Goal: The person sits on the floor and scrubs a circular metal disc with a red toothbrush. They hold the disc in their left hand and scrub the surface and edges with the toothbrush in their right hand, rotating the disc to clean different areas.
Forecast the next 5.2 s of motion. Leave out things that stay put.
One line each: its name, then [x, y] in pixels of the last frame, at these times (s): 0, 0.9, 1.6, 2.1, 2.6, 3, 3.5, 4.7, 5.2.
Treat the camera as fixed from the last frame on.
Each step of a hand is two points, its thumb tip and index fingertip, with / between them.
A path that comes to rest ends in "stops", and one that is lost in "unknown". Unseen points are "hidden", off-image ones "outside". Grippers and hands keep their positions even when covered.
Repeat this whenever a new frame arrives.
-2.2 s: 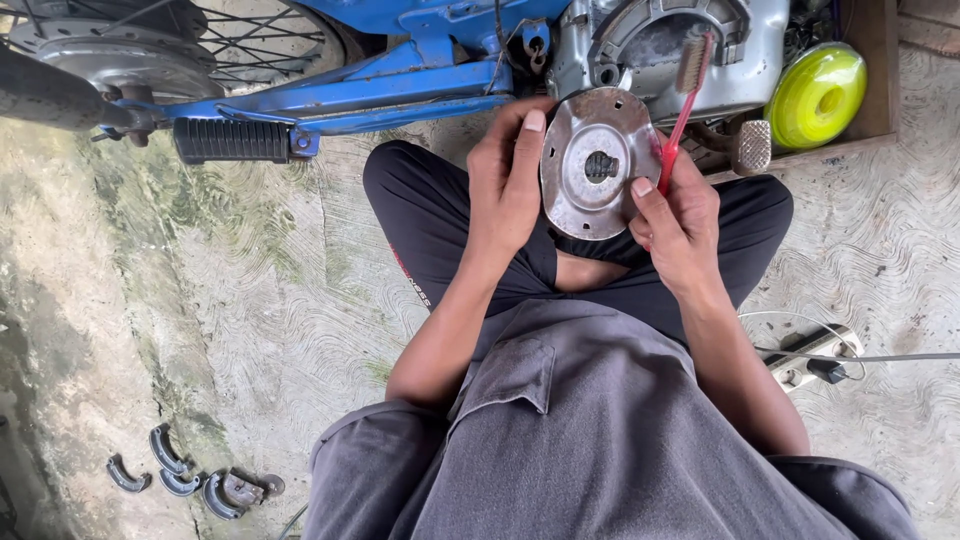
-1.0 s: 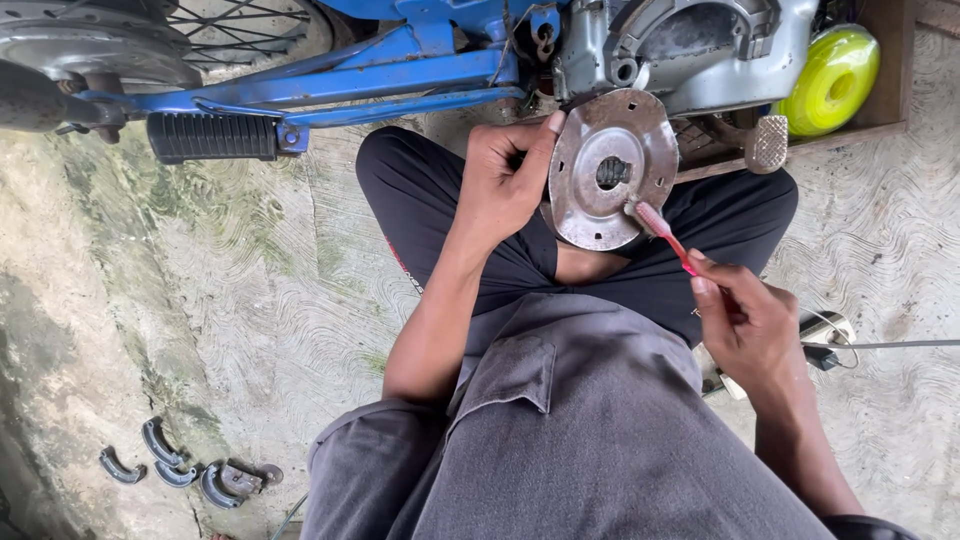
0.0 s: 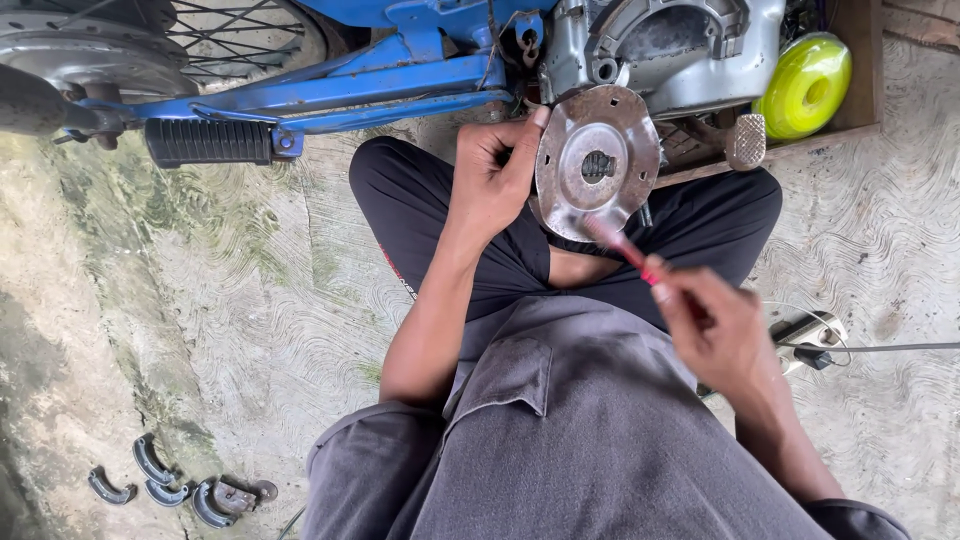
red toothbrush: [636, 260] [658, 242] [667, 229] [653, 234] [679, 216] [683, 205] [681, 224] [663, 166] [651, 150]
left hand: [533, 115]/[539, 177] [544, 121]/[517, 174] [537, 120]/[511, 172] [537, 118]/[513, 172] [540, 121]/[513, 174] [538, 120]/[509, 173] [528, 112]/[517, 181] [531, 114]/[538, 176] [526, 115]/[543, 169]
right hand: [664, 289]/[657, 290] [675, 269]/[673, 264] [685, 261]/[678, 248] [670, 266]/[666, 259] [696, 247]/[691, 236] [694, 243]/[691, 217] [703, 257]/[689, 248] [680, 191]/[667, 176] [665, 181]/[660, 161]

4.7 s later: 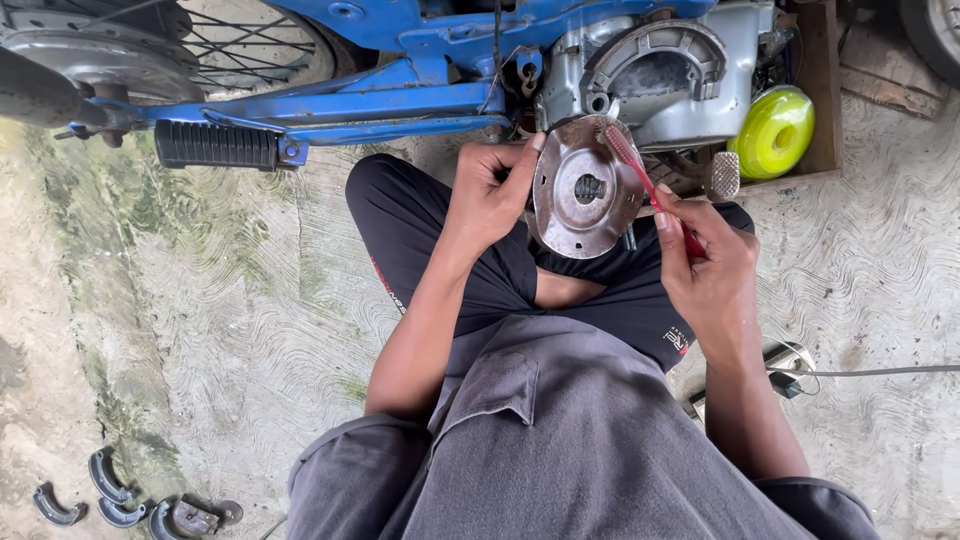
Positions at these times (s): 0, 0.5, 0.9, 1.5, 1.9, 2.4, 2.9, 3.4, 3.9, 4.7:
red toothbrush: [653, 191] [642, 175] [611, 197] [610, 264] [620, 269] [630, 270] [626, 290] [640, 269] [645, 256] [681, 234]
left hand: [532, 137]/[537, 195] [528, 138]/[542, 188] [529, 139]/[544, 187] [532, 140]/[548, 185] [534, 137]/[549, 186] [531, 133]/[526, 198] [535, 134]/[533, 195] [535, 133]/[541, 191] [535, 135]/[534, 195] [540, 140]/[515, 189]
right hand: [668, 214]/[656, 200] [654, 204]/[650, 186] [626, 226]/[619, 206] [629, 290]/[614, 287] [640, 291]/[627, 287] [651, 296]/[640, 294] [645, 313]/[630, 308] [665, 295]/[652, 297] [671, 285]/[660, 286] [702, 258]/[697, 254]

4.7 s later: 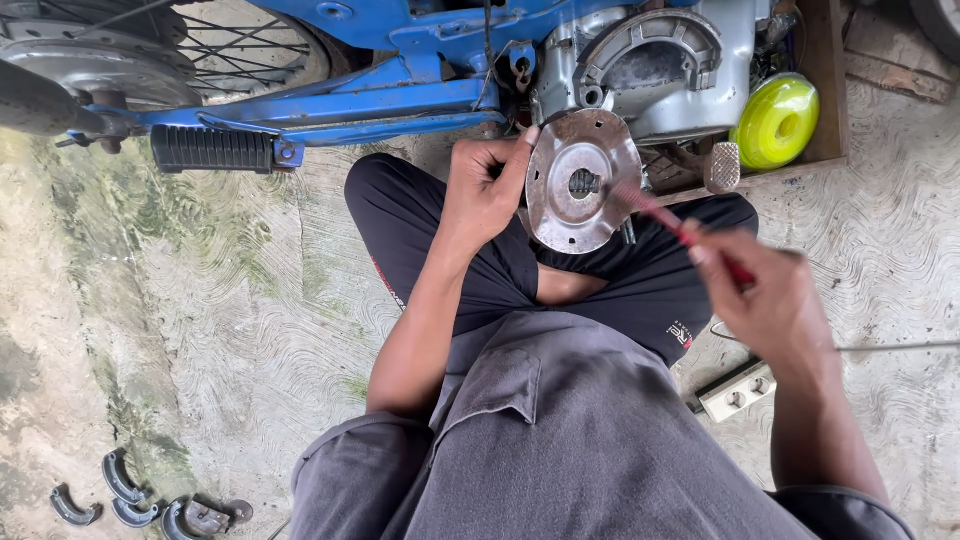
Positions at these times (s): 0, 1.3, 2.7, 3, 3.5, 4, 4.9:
red toothbrush: [679, 229] [650, 210] [644, 241] [644, 210] [625, 266] [620, 284] [600, 266]
left hand: [533, 139]/[510, 189] [524, 133]/[518, 197] [524, 138]/[533, 192] [522, 139]/[527, 195] [520, 143]/[538, 184] [523, 144]/[548, 173] [524, 136]/[542, 184]
right hand: [701, 253]/[696, 249] [664, 232]/[654, 221] [657, 267]/[649, 256] [656, 237]/[648, 229] [645, 290]/[638, 291] [638, 303]/[627, 295] [618, 285]/[610, 281]

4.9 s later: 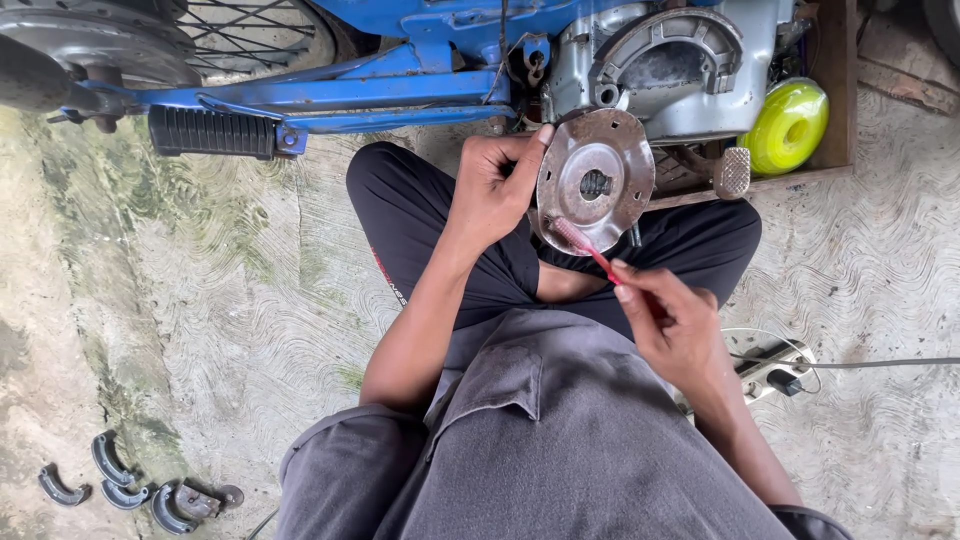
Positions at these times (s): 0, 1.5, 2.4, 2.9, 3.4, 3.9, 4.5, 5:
circular metal disc: [595, 181] [597, 187] [598, 182] [591, 185] [585, 183] [588, 185] [594, 209] [594, 196]
red toothbrush: [606, 266] [674, 191] [692, 240] [671, 257] [660, 268] [666, 262] [690, 254] [685, 264]
left hand: [537, 130]/[553, 180] [532, 121]/[504, 198] [535, 132]/[516, 190] [530, 131]/[504, 187] [525, 124]/[500, 185] [527, 124]/[498, 187] [527, 136]/[488, 222] [523, 119]/[495, 214]
right hand: [624, 285]/[616, 281] [695, 227]/[684, 212] [710, 285]/[702, 259] [690, 300]/[680, 274] [683, 301]/[664, 280] [688, 299]/[674, 275] [720, 294]/[704, 274] [709, 301]/[694, 284]

